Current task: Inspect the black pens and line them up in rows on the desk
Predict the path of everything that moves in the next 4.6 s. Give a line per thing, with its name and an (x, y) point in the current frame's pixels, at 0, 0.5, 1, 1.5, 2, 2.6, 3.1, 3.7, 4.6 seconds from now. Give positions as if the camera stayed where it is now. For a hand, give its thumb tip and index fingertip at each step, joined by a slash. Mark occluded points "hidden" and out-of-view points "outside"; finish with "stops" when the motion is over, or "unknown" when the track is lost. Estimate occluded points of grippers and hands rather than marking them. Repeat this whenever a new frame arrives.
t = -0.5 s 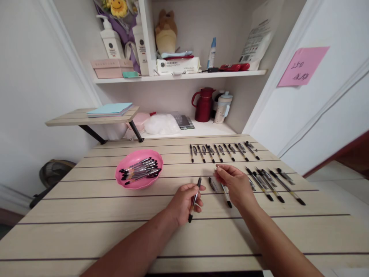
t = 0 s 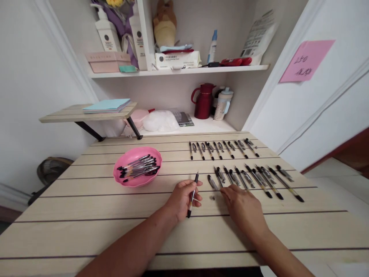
black pen: (193, 195) (194, 196) (194, 197) (194, 196) (204, 192) (207, 188) (209, 188) (210, 189) (212, 188)
small metal pen tip: (212, 198) (208, 199) (218, 193) stops
left hand: (199, 184)/(201, 184) (199, 186)/(201, 187) (199, 186)/(202, 187) (202, 187)/(202, 188) (208, 185)/(206, 179) (208, 180)/(209, 174) (209, 180)/(208, 175) (210, 181)/(209, 176) (208, 177)/(206, 171)
right hand: (228, 194)/(222, 195) (213, 203)/(209, 205) (230, 202)/(220, 201) (232, 200)/(224, 200) (226, 194)/(226, 197) (216, 185)/(220, 190) (232, 188)/(235, 195) (229, 195)/(234, 200) (237, 198)/(241, 204)

